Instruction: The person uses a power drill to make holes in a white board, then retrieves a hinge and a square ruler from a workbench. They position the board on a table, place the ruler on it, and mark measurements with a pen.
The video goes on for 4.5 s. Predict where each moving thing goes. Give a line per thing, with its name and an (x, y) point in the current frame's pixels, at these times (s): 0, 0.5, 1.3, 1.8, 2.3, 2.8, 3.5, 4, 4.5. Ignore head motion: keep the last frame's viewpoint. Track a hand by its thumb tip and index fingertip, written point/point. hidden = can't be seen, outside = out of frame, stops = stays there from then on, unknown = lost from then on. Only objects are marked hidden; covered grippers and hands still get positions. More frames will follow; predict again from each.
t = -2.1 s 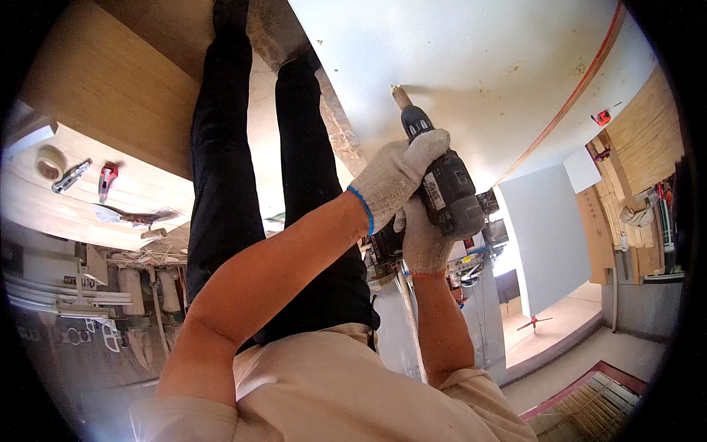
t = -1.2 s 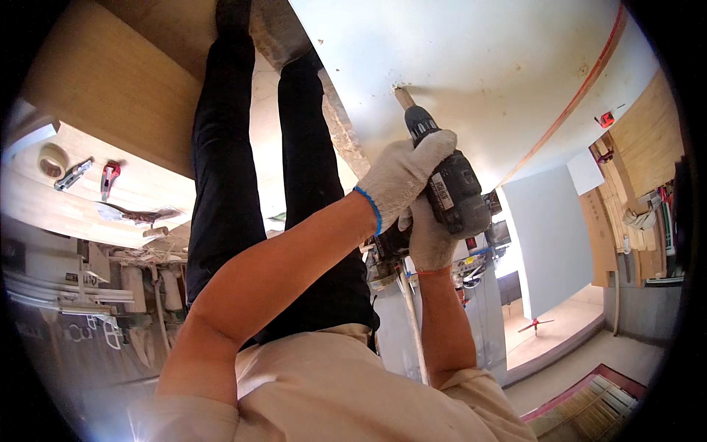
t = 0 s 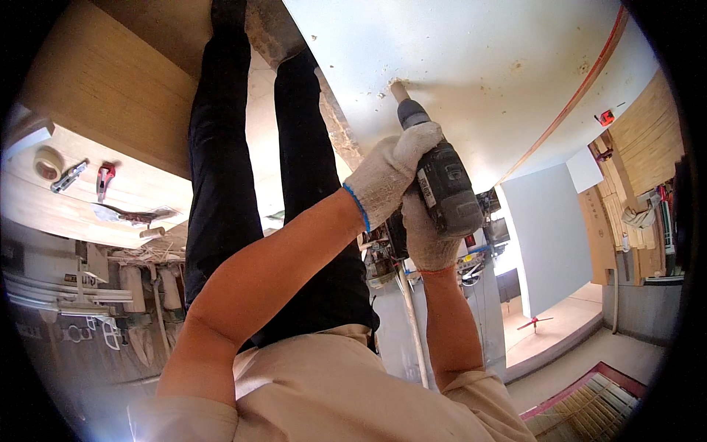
black cordless drill: (442, 178) (443, 174) (460, 232) (438, 228) (419, 228) (414, 233) (400, 262) (457, 347) (411, 360)
drill bit with brown sleeve: (399, 92) (398, 90) (434, 143) (432, 161) (421, 163) (418, 178) (421, 216) (499, 327) (442, 361)
left hand: (431, 125)/(443, 160) (433, 123)/(438, 146) (448, 212)/(436, 201) (340, 163)/(358, 144) (344, 139)/(386, 110) (425, 2)/outside (353, 203)/(346, 188) (437, 174)/(435, 105) (448, 381)/(459, 372)
right hand: (404, 195)/(415, 174) (406, 188)/(418, 169) (427, 241)/(423, 249) (418, 234)/(414, 240) (397, 237)/(398, 232) (400, 243)/(398, 240) (387, 267)/(388, 263) (443, 356)/(448, 349) (399, 368)/(405, 359)

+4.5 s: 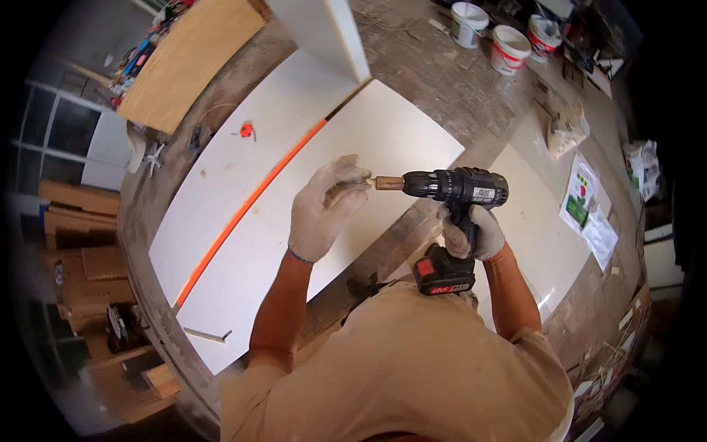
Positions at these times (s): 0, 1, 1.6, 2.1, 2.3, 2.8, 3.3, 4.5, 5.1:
black cordless drill: (462, 187) (551, 82) (529, 24) outside outside outside outside outside outside
drill bit with brown sleeve: (387, 182) (513, 59) (505, 11) hidden hidden hidden hidden (228, 3) outside
left hand: (359, 195)/(356, 169) (502, 56)/(500, 58) (515, 18)/(505, 12) outside outside outside outside (230, 1)/(230, 3) outside
right hand: (481, 206)/(443, 214) (559, 89)/(544, 94) (540, 29)/(530, 31) outside outside outside outside outside outside

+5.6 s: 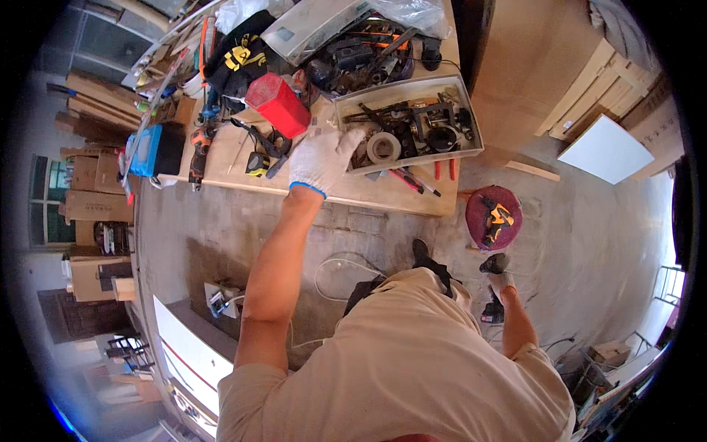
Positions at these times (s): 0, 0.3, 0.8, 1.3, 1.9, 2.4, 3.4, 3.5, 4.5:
black cordless drill: (495, 265) (490, 269) (488, 270) (485, 272) (492, 259) (494, 273) (451, 257) (446, 258) (168, 175)
drill bit with brown sleeve: (310, 166) (315, 133) (315, 133) (315, 133) (315, 133) hidden hidden hidden hidden
black clamp jig with brass bushings: (434, 122) (434, 122) (434, 122) (434, 122) (434, 122) (454, 104) (244, 165) (237, 170) (213, 288)
left hand: (357, 138)/(337, 145) (331, 192)/(333, 179) (416, 286)/(433, 278) (451, 296)/(472, 285) (396, 191)/(407, 161) (442, 103)/(437, 87) (250, 180)/(262, 162) (244, 186)/(257, 169) (216, 293)/(215, 283)
right hand: (487, 274)/(486, 275) (485, 284)/(488, 288) (481, 276)/(485, 276) (488, 284)/(490, 290) (487, 273)/(488, 280) (482, 288)/(483, 293) (467, 266)/(470, 266) (465, 265)/(467, 264) (196, 159)/(210, 164)

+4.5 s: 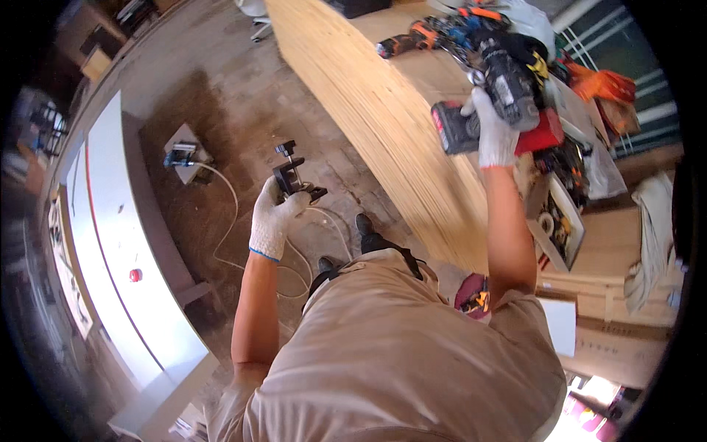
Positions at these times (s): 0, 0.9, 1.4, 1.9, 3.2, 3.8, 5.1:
black cordless drill: (505, 86) (475, 37) (463, 47) stops
black clamp jig with brass bushings: (291, 179) (284, 190) (332, 208) (317, 211) (314, 209) (303, 217) (291, 215)
left hand: (304, 193)/(301, 177) (287, 212)/(257, 189) (318, 241)/(295, 194) (308, 254)/(293, 228) (298, 251)/(282, 216) (262, 242)/(274, 212) (244, 241)/(261, 227)
right hand: (477, 85)/(475, 102) (460, 57)/(474, 52) (333, 232)/(317, 201) (313, 243)/(305, 209) (316, 244)/(308, 219) (311, 232)/(295, 202) (310, 235)/(295, 202)

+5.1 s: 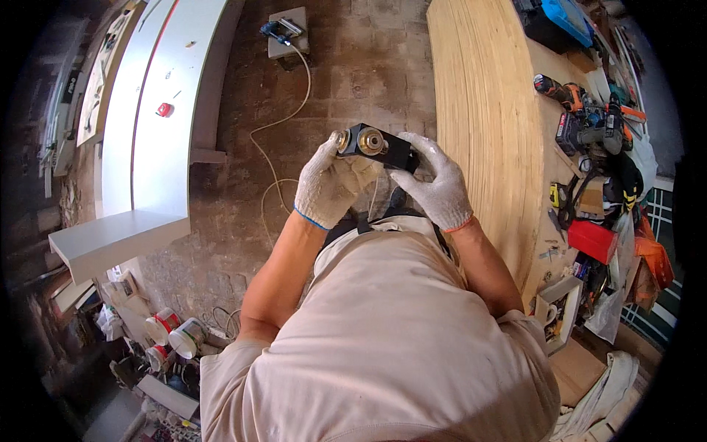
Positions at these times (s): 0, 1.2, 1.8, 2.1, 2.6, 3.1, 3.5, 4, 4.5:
black clamp jig with brass bushings: (378, 146) (385, 154) (395, 149) (391, 149) (404, 148) (392, 161) (396, 172) (382, 157) (385, 148)
left hand: (333, 137)/(359, 136) (338, 148)/(357, 142) (347, 144)/(383, 141) (349, 141)/(382, 140) (361, 150)/(364, 130) (390, 191)/(375, 134) (391, 205)/(381, 148) (375, 167)/(362, 129) (373, 160)/(378, 149)
right hand: (397, 175)/(404, 137) (403, 183)/(410, 143) (409, 175)/(414, 150) (406, 179)/(405, 155) (417, 177)/(401, 159) (399, 184)/(401, 154) (394, 186)/(405, 149) (388, 189)/(387, 167) (384, 176)/(382, 157)

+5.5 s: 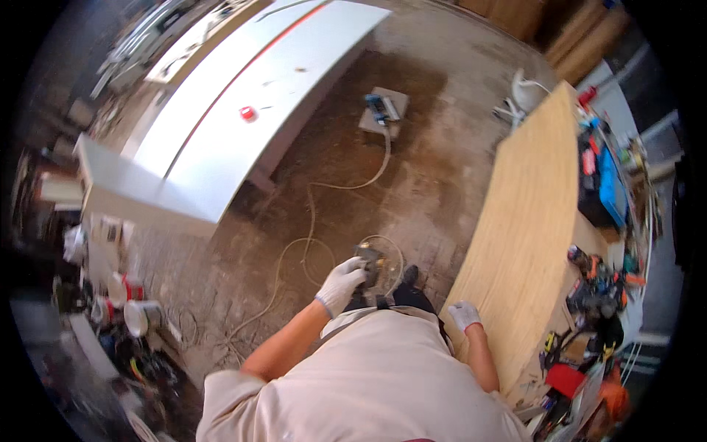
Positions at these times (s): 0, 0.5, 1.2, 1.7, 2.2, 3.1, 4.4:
black clamp jig with brass bushings: (366, 269) (380, 222) (340, 233) (318, 239) (376, 252) (386, 355) outside
left hand: (366, 274)/(373, 266) (374, 225)/(381, 225) (337, 237)/(345, 234) (315, 241)/(320, 232) (357, 264)/(356, 253) (392, 352)/(387, 347) outside
right hand: (451, 308)/(453, 308) (455, 293)/(456, 293) (446, 214)/(447, 219) (425, 183)/(426, 185) (339, 146)/(351, 150) (338, 216)/(344, 209) (280, 382)/(278, 378)

